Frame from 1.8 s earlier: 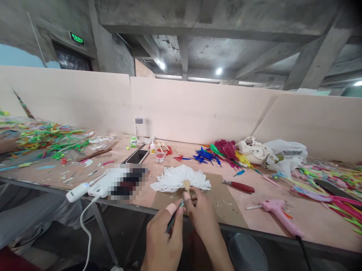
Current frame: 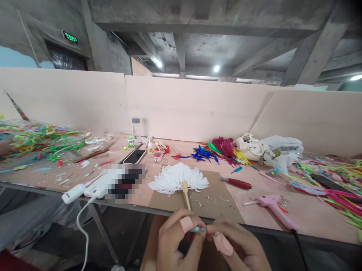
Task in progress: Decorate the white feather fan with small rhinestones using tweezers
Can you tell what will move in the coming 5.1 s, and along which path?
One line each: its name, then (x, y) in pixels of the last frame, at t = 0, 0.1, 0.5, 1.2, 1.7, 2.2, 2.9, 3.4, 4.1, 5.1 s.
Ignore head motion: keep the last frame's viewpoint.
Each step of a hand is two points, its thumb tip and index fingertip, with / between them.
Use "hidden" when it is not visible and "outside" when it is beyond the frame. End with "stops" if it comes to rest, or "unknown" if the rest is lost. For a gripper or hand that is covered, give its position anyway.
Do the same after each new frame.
metal tweezers: (195, 230) (192, 228) (102, 220) (135, 211) (164, 219) (180, 234) (183, 241) (185, 244) (206, 197) (223, 232)
left hand: (202, 227)/(208, 240) (196, 222)/(198, 234) (116, 205)/(115, 209) (144, 204)/(146, 200) (177, 210)/(181, 215) (198, 230)/(199, 238) (195, 232)/(200, 244) (197, 233)/(203, 244) (208, 199)/(204, 193) (221, 230)/(227, 232)

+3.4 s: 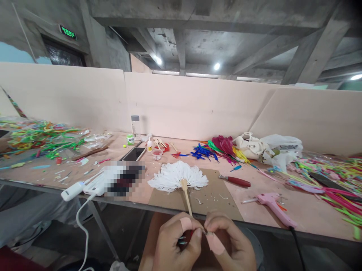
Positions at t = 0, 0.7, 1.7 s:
metal tweezers: (184, 240) (205, 195) (223, 228)
left hand: (197, 230)/(203, 241) (208, 196)/(204, 191) (221, 227)/(227, 229)
right hand: (211, 230)/(210, 233) (241, 214)/(239, 213) (232, 232)/(224, 235)

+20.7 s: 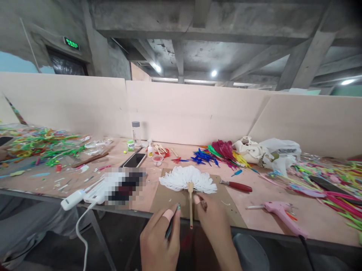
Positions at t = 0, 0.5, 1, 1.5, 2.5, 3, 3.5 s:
metal tweezers: (173, 220) (175, 196) (181, 206) (194, 236) (200, 246) (200, 247) (186, 238)
left hand: (175, 211)/(180, 211) (180, 188)/(184, 190) (192, 199)/(192, 206) (211, 230)/(211, 247) (205, 243)/(216, 259) (208, 240)/(212, 258) (196, 230)/(203, 242)
right hand: (198, 196)/(194, 195) (210, 199)/(204, 199) (209, 203)/(207, 205) (220, 235)/(214, 239) (213, 240)/(213, 248) unknown

